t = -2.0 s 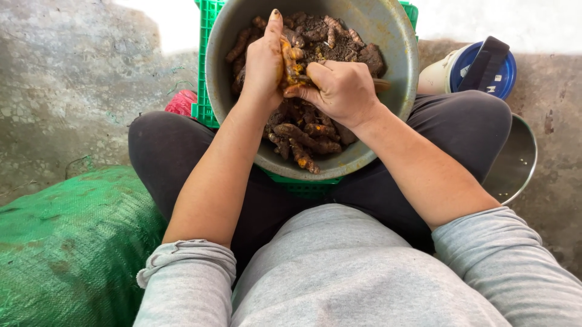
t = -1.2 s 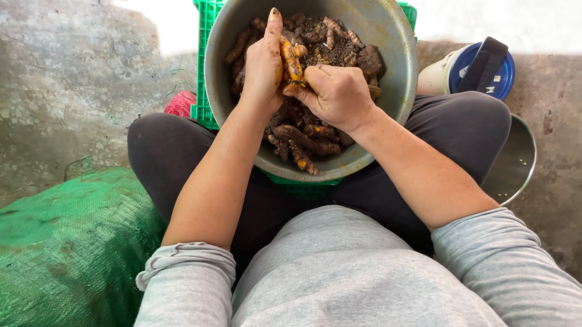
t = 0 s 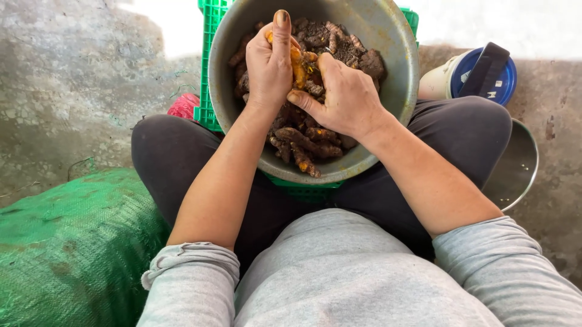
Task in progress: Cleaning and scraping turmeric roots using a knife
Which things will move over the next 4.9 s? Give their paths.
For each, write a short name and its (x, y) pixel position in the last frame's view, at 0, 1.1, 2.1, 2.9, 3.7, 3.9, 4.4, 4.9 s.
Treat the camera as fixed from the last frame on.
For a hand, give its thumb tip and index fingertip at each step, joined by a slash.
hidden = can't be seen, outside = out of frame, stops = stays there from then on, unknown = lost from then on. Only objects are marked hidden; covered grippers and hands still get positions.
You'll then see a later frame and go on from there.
wooden-handled knife: hidden (351, 91) (327, 70) hidden (354, 91) (353, 87) hidden hidden
scraped orange turmeric root: (296, 64) (295, 62) (301, 73) (301, 61) (300, 70) (297, 68) (300, 68) (307, 69)
left hand: (281, 18)/(293, 53) (284, 15)/(279, 55) (302, 33)/(312, 68) (298, 24)/(321, 37) (302, 32)/(302, 50) (296, 28)/(297, 49) (297, 24)/(294, 44) (305, 25)/(294, 48)
right hand: (290, 96)/(328, 82) (301, 92)/(320, 82) (307, 79)/(302, 79) (312, 59)/(328, 77) (297, 76)/(319, 72) (295, 77)/(318, 79) (290, 98)/(327, 77) (287, 107)/(328, 69)

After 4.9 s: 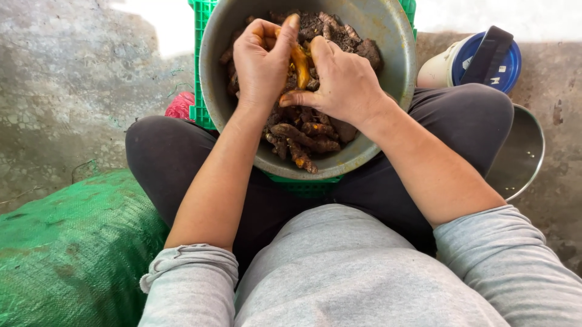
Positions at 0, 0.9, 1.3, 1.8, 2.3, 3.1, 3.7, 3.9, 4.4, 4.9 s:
scraped orange turmeric root: (300, 64) (288, 64) (287, 63) (284, 68) (284, 66) (284, 67) (288, 68) (283, 67) stops
left hand: (296, 18)/(285, 42) (265, 13)/(274, 57) (268, 12)/(273, 51) (258, 8)/(289, 55) (255, 11)/(287, 48) (260, 14)/(287, 53) (262, 10)/(295, 51) (258, 14)/(286, 48) (260, 10)/(285, 42) (263, 18)/(292, 33)
right hand: (281, 104)/(322, 63) (279, 101)/(311, 81) (282, 101)/(307, 91) (276, 100)/(308, 71) (277, 97)/(303, 83) (280, 100)/(308, 88) (277, 104)/(306, 73) (277, 99)/(306, 93) (277, 106)/(304, 93) (321, 53)/(316, 54)

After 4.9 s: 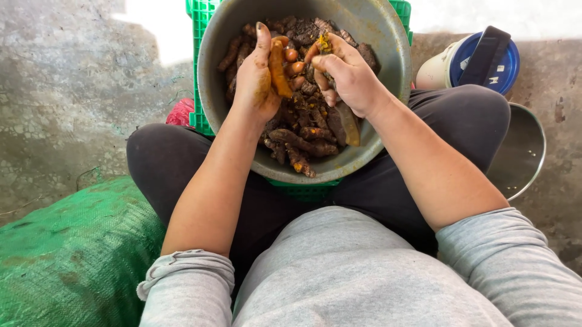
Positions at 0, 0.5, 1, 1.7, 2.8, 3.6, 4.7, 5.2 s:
wooden-handled knife: (338, 95) (342, 91) (331, 72) (301, 74) (304, 70) (312, 80) (314, 46) (308, 73)
scraped orange turmeric root: (278, 70) (287, 66) (278, 50) (283, 48) (285, 56) (294, 57) (295, 65) (295, 59)
left hand: (258, 26)/(287, 40) (288, 73)/(284, 33) (286, 64)/(261, 11) (283, 72)/(250, 11) (288, 69)/(254, 7) (292, 80)/(296, 46) (290, 77)/(296, 49) (292, 75)/(296, 62)
right hand: (316, 59)/(311, 60) (313, 62)/(336, 30) (319, 75)/(310, 71) (294, 80)/(295, 37) (300, 69)/(302, 28) (300, 81)/(305, 26) (307, 54)/(307, 14) (297, 76)/(304, 23)

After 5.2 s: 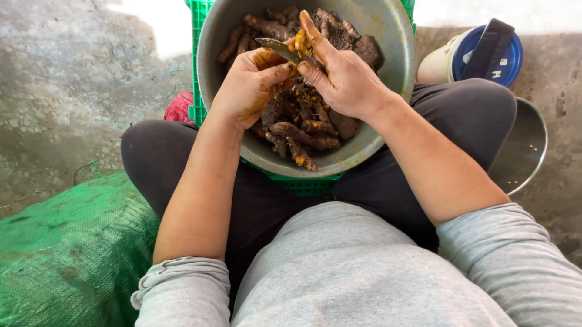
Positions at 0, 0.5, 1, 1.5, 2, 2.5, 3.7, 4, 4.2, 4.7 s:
wooden-handled knife: (311, 65) (312, 48) (305, 65) (306, 58) (302, 59) (309, 38) (298, 64) (303, 55) (300, 57) (297, 66)
scraped orange turmeric root: (297, 51) (294, 62) (281, 52) (279, 54) (284, 50) (288, 49) (287, 43) (286, 47) (288, 43) (289, 43)
left hand: (294, 67)/(299, 54) (289, 70)/(294, 46) (295, 57)/(292, 31) (283, 61)/outside (285, 61)/(238, 4) (285, 68)/(250, 9) (282, 60)/(275, 18) (282, 67)/(284, 20) (281, 64)/(284, 19) (285, 68)/(288, 22)
right hand: (300, 68)/(307, 13) (305, 52)/(296, 18) (304, 64)/(307, 16) (301, 61)/(303, 15) (298, 57)/(307, 9) (305, 46)/(304, 9) (295, 62)/(298, 22) (298, 55)/(306, 5) (296, 53)/(305, 1) (294, 64)/(307, 6)

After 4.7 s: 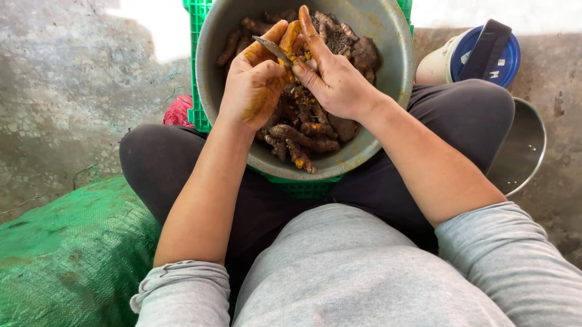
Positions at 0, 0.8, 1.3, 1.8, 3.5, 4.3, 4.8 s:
wooden-handled knife: (296, 69) (310, 61) (323, 78) stops
scraped orange turmeric root: (288, 45) (276, 56) (434, 121) (503, 150) hidden hidden hidden
shiny steel bowl: (517, 146) (517, 146) (517, 146) (514, 150) hidden (472, 6) (467, 26)
left hand: (284, 71)/(287, 25) (274, 69)/(269, 23) (288, 76)/(286, 37) (298, 85)/(301, 56) (260, 67)/(251, 38) (262, 57)/(254, 29) (263, 61)/(255, 33)
right hand: (293, 66)/(305, 9) (304, 59)/(311, 21) (522, 38)/(531, 41) (485, 146)/(510, 147) unknown

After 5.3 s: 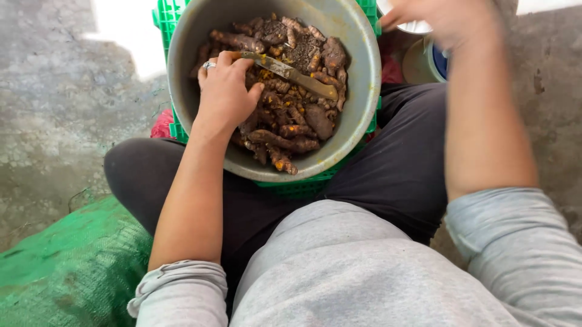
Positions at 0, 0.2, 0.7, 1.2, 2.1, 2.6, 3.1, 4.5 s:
wooden-handled knife: (289, 74) (292, 74) (296, 86) (309, 62) (306, 51) (295, 49) (313, 43) (279, 63)
soil-covered brown turmeric root: (237, 41) (237, 41) (239, 53) (241, 66) (276, 66) (273, 74) (279, 77) (251, 72)
left hand: (261, 83)/(249, 59) (259, 76)/(248, 50) (245, 50)/(252, 41) (211, 42)/(249, 35) (269, 53)/(271, 73) (272, 55)/(282, 67) (276, 61)/(286, 56) (211, 38)/(259, 31)
right hand: (360, 38)/(358, 16) (304, 97)/(294, 70) (305, 102)/(298, 78) (317, 77)/(302, 61) (278, 48)/(286, 47) (270, 59)/(284, 54) (285, 45)/(298, 19) (280, 72)/(299, 81)

